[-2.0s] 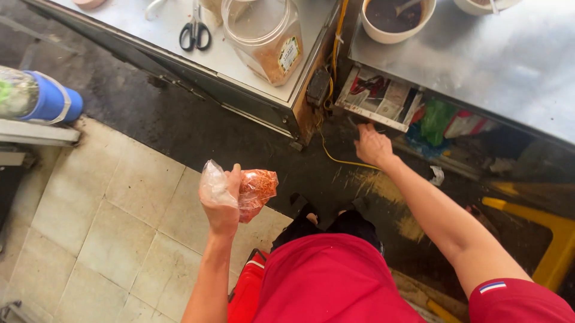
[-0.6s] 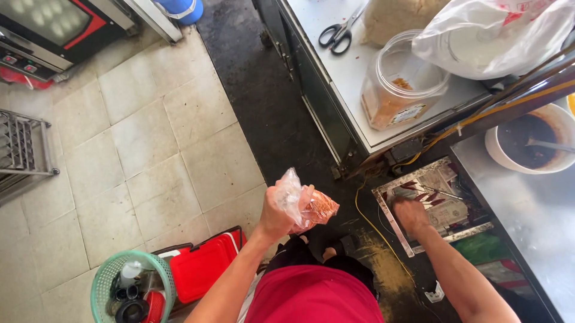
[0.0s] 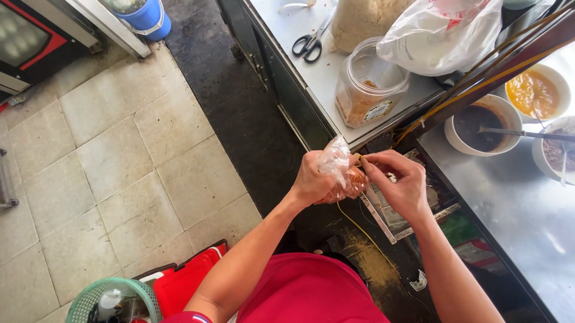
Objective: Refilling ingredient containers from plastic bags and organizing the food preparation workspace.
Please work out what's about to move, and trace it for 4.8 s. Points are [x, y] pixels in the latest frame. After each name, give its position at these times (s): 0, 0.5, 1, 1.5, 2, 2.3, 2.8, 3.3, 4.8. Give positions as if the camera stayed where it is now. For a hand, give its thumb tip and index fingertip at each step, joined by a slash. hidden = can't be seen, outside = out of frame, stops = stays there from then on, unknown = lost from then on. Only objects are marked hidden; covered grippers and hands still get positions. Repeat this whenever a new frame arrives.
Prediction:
small plastic bag of red-orange flakes: [346, 175] [316, 178] [294, 179] [243, 183] [256, 167] [269, 166] [287, 167] [260, 180] [287, 181]
yellow rubber band: [361, 160] [320, 151] [282, 143] [258, 167] [279, 147] [295, 155] [277, 161] [267, 163] hidden
left hand: [346, 169]/[351, 161] [318, 175]/[324, 169] [297, 183]/[296, 171] [253, 165]/[238, 163] [222, 153]/[247, 144] [254, 153]/[261, 135] [281, 165]/[283, 160] [272, 164]/[269, 140] [294, 192]/[295, 172]
right hand: [366, 165]/[365, 158] [347, 140]/[339, 147] [291, 131]/[279, 135] [264, 191]/[260, 185] [314, 164]/[300, 122] [286, 186]/[292, 115] [268, 185]/[274, 149] [260, 174]/[265, 117] [283, 191]/[304, 171]

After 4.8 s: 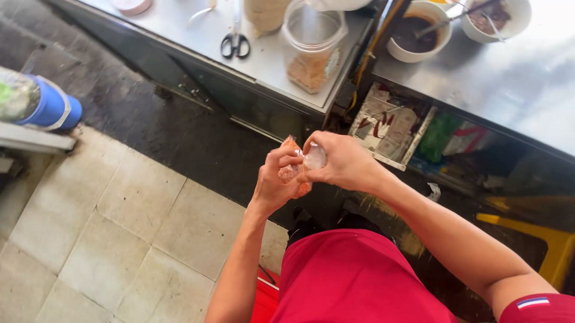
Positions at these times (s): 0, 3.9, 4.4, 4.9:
small plastic bag of red-orange flakes: [299, 167] hidden outside hidden

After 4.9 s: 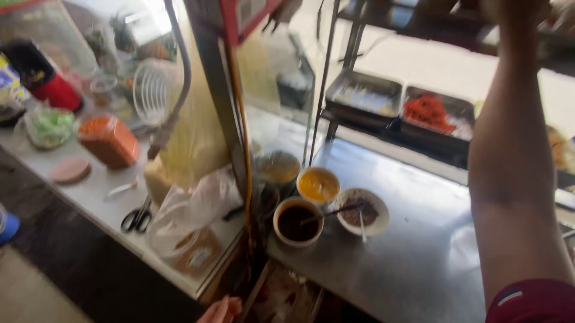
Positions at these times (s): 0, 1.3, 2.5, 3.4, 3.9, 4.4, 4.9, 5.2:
knotted plastic bag of fried shallots: hidden hidden hidden [448, 317] [439, 301] outside outside outside
right hand: [461, 21]/[487, 6] outside outside outside [430, 302]/[445, 302] outside outside outside

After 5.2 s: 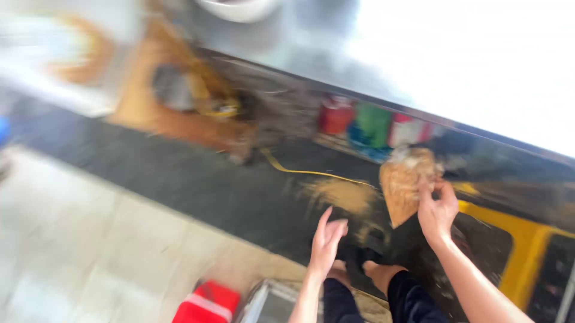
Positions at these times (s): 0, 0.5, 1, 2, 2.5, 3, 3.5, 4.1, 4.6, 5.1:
knotted plastic bag of fried shallots: [404, 184] [104, 285] outside outside outside outside outside outside outside outside
left hand: [340, 226]/[331, 208] [30, 319]/outside outside outside outside outside outside outside outside outside
right hand: [425, 178]/[429, 189] [126, 219]/[132, 215] outside outside outside outside outside outside outside outside

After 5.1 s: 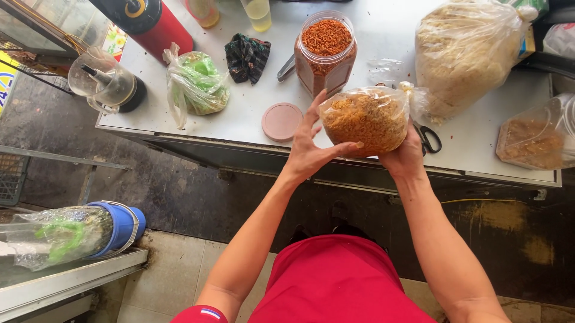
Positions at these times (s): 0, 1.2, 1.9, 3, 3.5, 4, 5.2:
knotted plastic bag of fried shallots: [366, 120] [251, 149] [270, 144] [294, 129] [301, 131] [302, 139] [258, 155]
black-handled scissors: [426, 136] [426, 136] hidden [361, 155] [353, 147] [362, 148] [384, 135]
clear plastic jar with a label, nearly empty: [535, 136] [535, 136] [535, 136] [535, 136] [535, 136] [535, 136] outside
left hand: [356, 150]/[326, 92] [217, 163]/[251, 139] [237, 171]/[261, 140] [267, 146]/[275, 126] [275, 147]/[284, 127] [276, 152]/[283, 135] [222, 173]/[249, 141]
right hand: [405, 110]/[384, 96] [272, 118]/[269, 105] [294, 130]/[296, 120] [350, 178]/[359, 153] [341, 171]/[353, 148] [349, 159]/[356, 147] [556, 135]/outside

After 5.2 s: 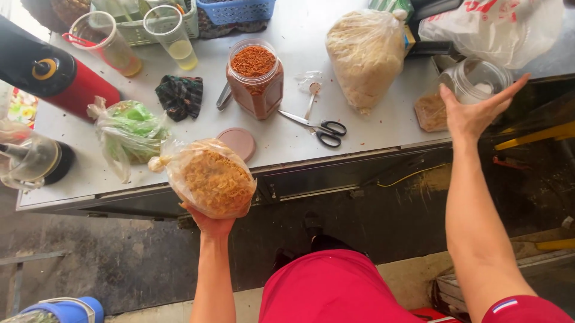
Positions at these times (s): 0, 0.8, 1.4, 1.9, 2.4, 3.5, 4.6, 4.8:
knotted plastic bag of fried shallots: [212, 179] [193, 194] [351, 156] [382, 112] [392, 69] [361, 61] [360, 56] [354, 56]
clear plastic jar with a label, nearly empty: [458, 94] [276, 114] [278, 113] [278, 113] [278, 113] [286, 111] [302, 107] [303, 106]
left hand: [179, 206]/[199, 170] [174, 204]/[201, 162] [289, 139]/[329, 124] [356, 104]/[355, 91] [384, 64]/[365, 78] [311, 135]/[252, 91] [321, 131]/[275, 81] [323, 128]/[277, 80]
right hand: [441, 95]/[522, 75] [264, 137]/[313, 92] [358, 152]/[343, 141] [417, 107]/[378, 92] [409, 65]/[371, 55] [402, 49]/[359, 37] [389, 55]/[372, 17] [380, 56]/[366, 13]

